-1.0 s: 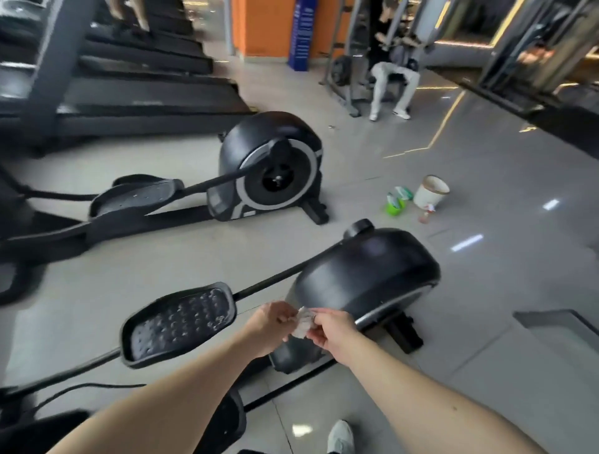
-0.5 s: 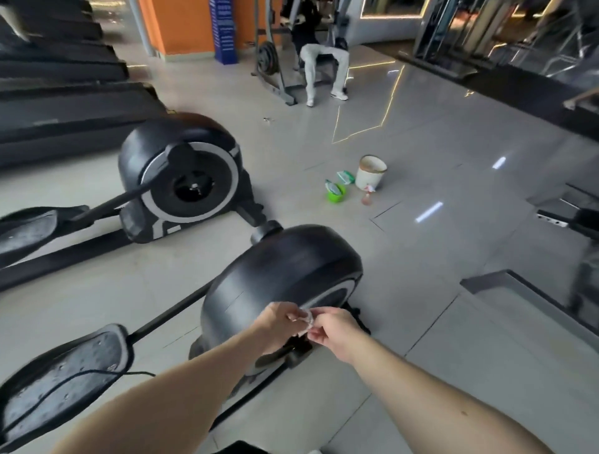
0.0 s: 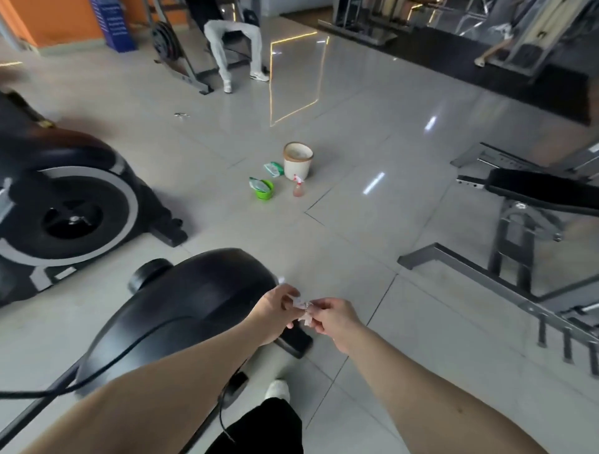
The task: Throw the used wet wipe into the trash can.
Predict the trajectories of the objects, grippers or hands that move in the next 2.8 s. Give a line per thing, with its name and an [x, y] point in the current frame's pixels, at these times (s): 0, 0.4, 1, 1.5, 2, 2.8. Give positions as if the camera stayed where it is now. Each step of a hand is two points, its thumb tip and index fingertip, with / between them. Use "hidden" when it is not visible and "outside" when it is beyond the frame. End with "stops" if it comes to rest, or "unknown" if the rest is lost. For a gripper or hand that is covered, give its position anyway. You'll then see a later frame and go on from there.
crumpled white wet wipe: [306, 312] [353, 236] [383, 172] [399, 113] [365, 88] [311, 98]
left hand: [303, 313]/[298, 303] [355, 239]/[351, 241] [379, 174]/[378, 174] [399, 113]/[396, 118] [364, 90]/[363, 90] [311, 95]/[310, 97]
right hand: [307, 311]/[306, 311] [355, 240]/[360, 238] [383, 173]/[383, 173] [401, 118]/[400, 112] [366, 91]/[367, 87] [312, 101]/[313, 101]

